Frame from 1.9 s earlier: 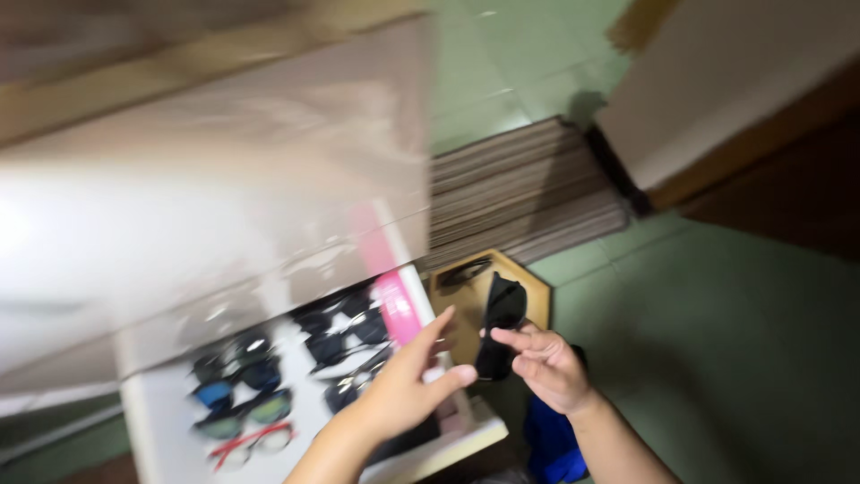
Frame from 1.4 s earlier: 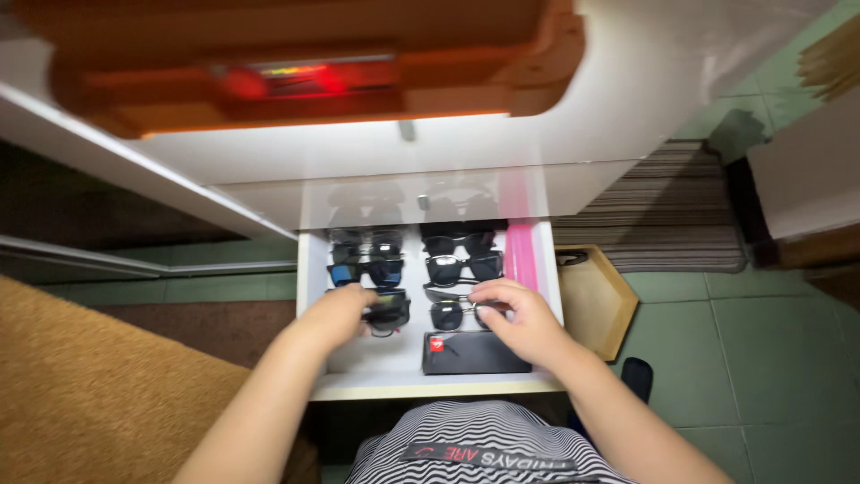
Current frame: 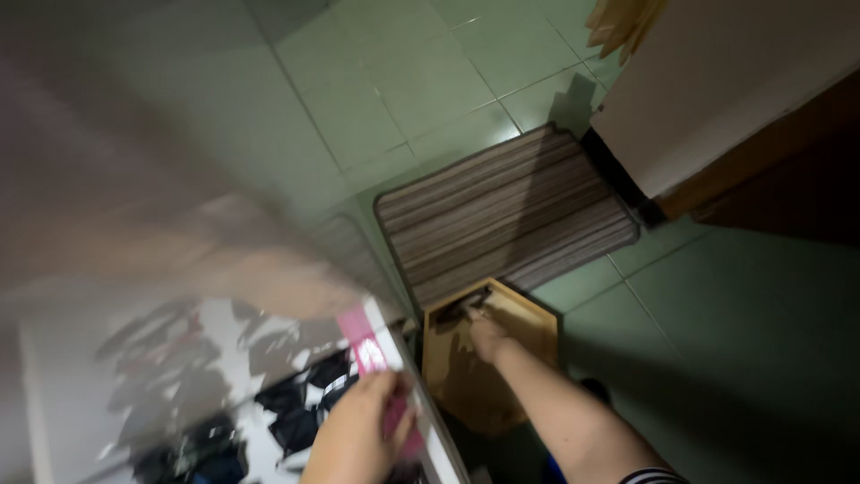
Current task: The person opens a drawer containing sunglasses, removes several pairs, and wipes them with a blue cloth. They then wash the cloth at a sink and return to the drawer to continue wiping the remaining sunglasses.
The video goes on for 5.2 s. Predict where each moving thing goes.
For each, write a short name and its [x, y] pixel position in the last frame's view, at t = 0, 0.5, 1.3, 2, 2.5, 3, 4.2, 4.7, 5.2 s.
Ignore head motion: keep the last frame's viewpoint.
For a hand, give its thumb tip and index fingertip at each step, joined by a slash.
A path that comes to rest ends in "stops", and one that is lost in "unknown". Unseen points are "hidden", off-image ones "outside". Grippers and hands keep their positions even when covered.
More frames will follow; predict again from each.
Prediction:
black sunglasses: [461, 309] [477, 328] outside outside [424, 445] [427, 469] [416, 415] outside outside
left hand: [414, 417]/[407, 384] [422, 418]/[414, 382] outside outside outside [406, 469]/[420, 470] [402, 438]/[436, 436] outside outside
right hand: [477, 325]/[470, 314] [485, 350]/[478, 341] outside [574, 405]/[565, 361] outside [608, 471]/[608, 460] outside outside outside

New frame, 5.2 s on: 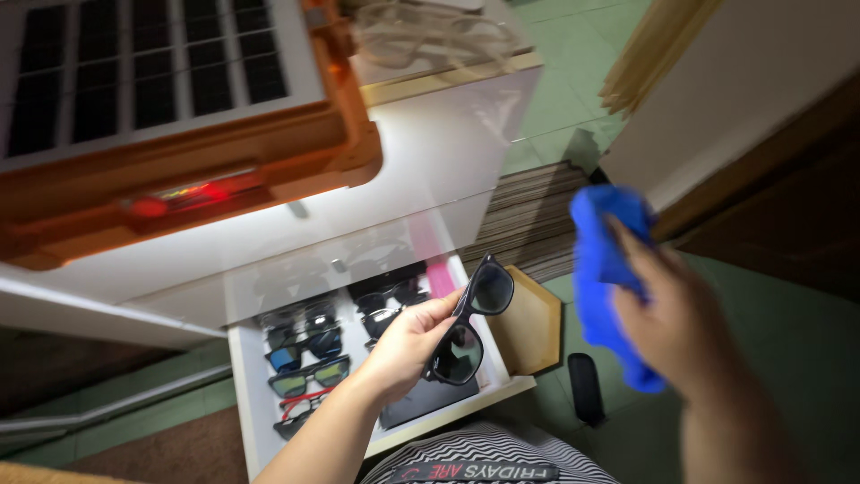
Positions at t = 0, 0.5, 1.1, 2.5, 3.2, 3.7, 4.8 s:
black sunglasses: [470, 319] [475, 364] [415, 331] [344, 410] [344, 409] [334, 400] [341, 411]
blue cloth: [611, 276] [525, 310] [458, 291] [517, 325] [534, 326] [546, 328] [544, 334]
left hand: [460, 317]/[478, 297] [486, 344]/[509, 329] [410, 323]/[425, 298] [315, 423]/[317, 420] [311, 407]/[317, 402] [319, 409]/[318, 402] [314, 436]/[317, 427]
right hand: [624, 288]/[614, 224] [544, 369]/[505, 309] [473, 335]/[450, 277] [535, 305]/[510, 267] [547, 312]/[531, 268] [559, 314]/[542, 270] [553, 324]/[538, 278]

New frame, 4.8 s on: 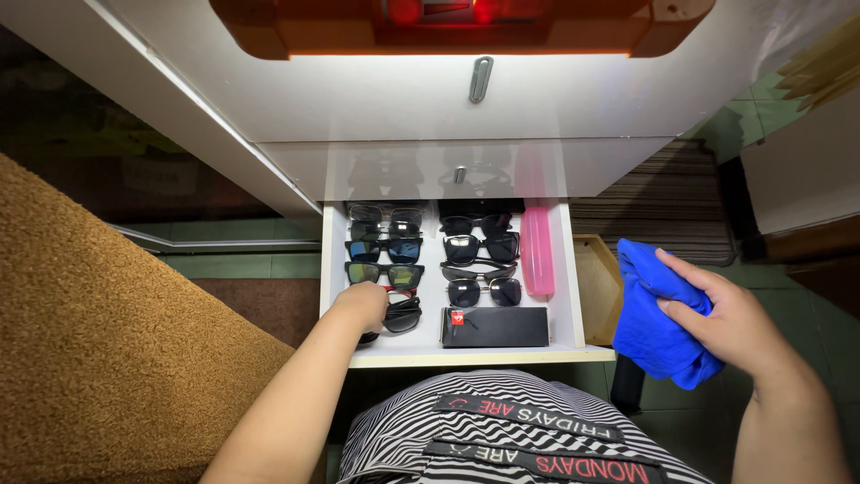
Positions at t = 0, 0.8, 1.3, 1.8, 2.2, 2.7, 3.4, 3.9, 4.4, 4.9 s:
sunglasses with green mirrored lenses: [384, 274] [384, 274] [392, 274] [417, 266] [562, 294] [707, 291] [725, 296] [671, 290] [653, 230] [638, 211]
blue cloth: [662, 315] [660, 319] [686, 332] [679, 335] [595, 255] [801, 282] [826, 330] [712, 265] [667, 343] [612, 264]
left hand: [373, 329]/[376, 323] [371, 325]/[377, 319] [381, 276]/[382, 265] [413, 264]/[401, 266] [558, 270]/[554, 273] [647, 271]/[632, 276] [668, 286]/[652, 288] [655, 259]/[644, 262] [621, 214]/[604, 226] [612, 205]/[594, 219]
right hand: [663, 307]/[662, 255] [662, 311]/[661, 257] [687, 323]/[690, 270] [685, 323]/[678, 258] [611, 293]/[577, 258] [784, 298]/[767, 256] [828, 349]/[821, 279] [686, 299]/[690, 251] [681, 350]/[667, 298] [604, 332]/[587, 279]

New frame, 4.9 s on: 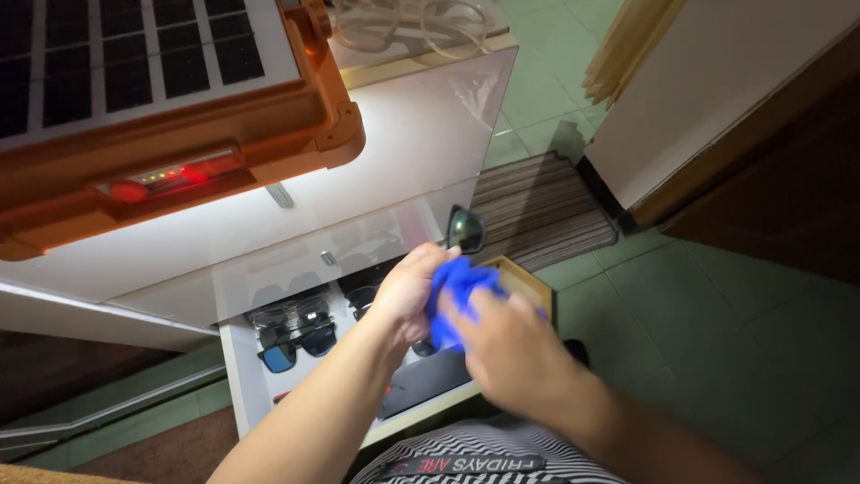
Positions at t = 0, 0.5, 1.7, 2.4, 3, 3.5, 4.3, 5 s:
sunglasses with green mirrored lenses: [458, 250] [355, 288] [317, 374] [297, 380] stops
blue cloth: [464, 296] [533, 355] [630, 356] [648, 377] [653, 390] [406, 321] [386, 314] [329, 343]
black oval glasses case: [576, 354] [576, 354] [576, 354] [576, 354] [576, 354] [576, 354] [580, 355] [470, 297]
left hand: [453, 246]/[444, 262] [350, 294]/[339, 302] [300, 374]/[304, 370] [394, 350]/[393, 334] [403, 315]/[399, 313] [400, 324]/[405, 289] [378, 319]/[372, 299] [312, 345]/[321, 324]
right hand: [478, 356]/[449, 316] [533, 351]/[500, 317] [619, 331]/[601, 295] [622, 345]/[622, 317] [629, 359]/[629, 329] [417, 335]/[404, 287] [557, 372]/[573, 360] [492, 335]/[484, 279]

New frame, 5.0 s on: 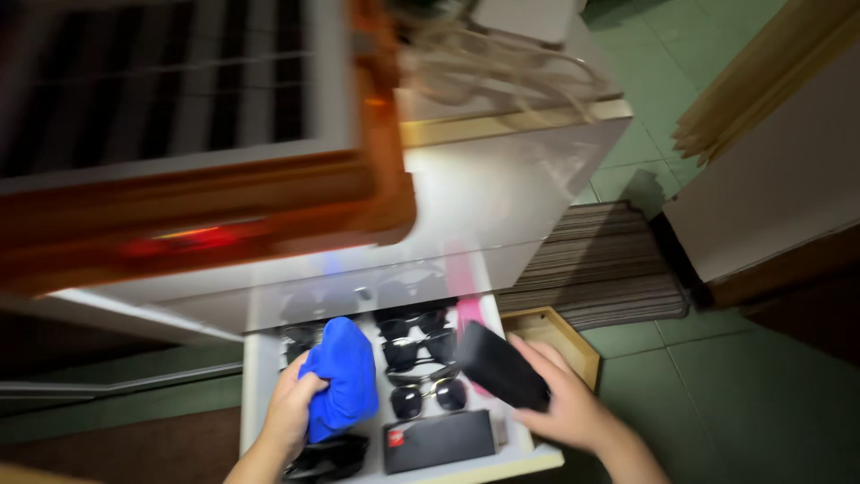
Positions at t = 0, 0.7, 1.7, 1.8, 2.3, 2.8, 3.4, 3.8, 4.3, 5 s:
blue cloth: [341, 378] [330, 407] [628, 415] [640, 421] [626, 438] [597, 375] [399, 393] [320, 387] [297, 400] [588, 364]
black oval glasses case: [503, 366] [384, 378] [388, 345] [402, 328] [413, 306] hidden hidden hidden hidden hidden
white drawer: [383, 401] [383, 401] [383, 401] [383, 401] [383, 401] [383, 401] [365, 368] [374, 350] [356, 361] [360, 361]
left hand: [323, 377]/[338, 354] [317, 396]/[341, 381] [357, 352]/[339, 342] [374, 332]/[361, 326] [388, 298]/[379, 294] outside/[365, 469] [338, 432]/[336, 398] [326, 423]/[318, 391] [230, 425]/[206, 419] [316, 410]/[310, 378]
right hand: [520, 412]/[522, 344] [408, 422]/[382, 351] [660, 424]/[661, 375] [670, 430]/[673, 382] [658, 451]/[658, 398] [639, 383]/[611, 353] [409, 414]/[419, 338] [330, 392]/[328, 340] [236, 433]/[220, 412] [590, 351]/[591, 327]

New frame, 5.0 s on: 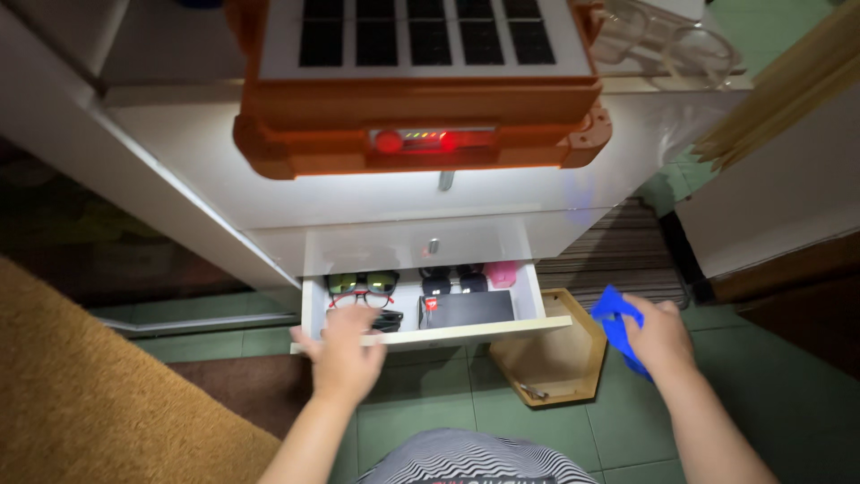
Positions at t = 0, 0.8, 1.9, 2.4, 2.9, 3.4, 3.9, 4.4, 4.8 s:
blue cloth: [619, 327] [544, 317] [585, 404] [537, 363] [524, 349] [526, 364] [530, 374] [495, 399] [524, 392]
white drawer: [421, 304] [424, 330] [419, 309] [425, 280] stops
hexagonal wooden tray: [551, 350] [551, 350] [551, 350] [551, 350] [551, 350] [551, 350] [551, 350] [546, 338] [581, 346]
left hand: [377, 344]/[373, 315] [405, 395]/[400, 381] [389, 355]/[393, 348] [384, 322]/[388, 287] [377, 328]/[373, 282] [352, 318]/[327, 291] [339, 319]/[309, 305] [348, 305]/[316, 309] [339, 301]/[316, 306]
right hand: [624, 315]/[625, 295] [542, 312]/[527, 292] [569, 392]/[539, 321] [526, 345]/[523, 279] [517, 331]/[523, 263] [518, 349]/[523, 295] [516, 364]/[516, 334] [492, 392]/[507, 372] [517, 375]/[540, 355]

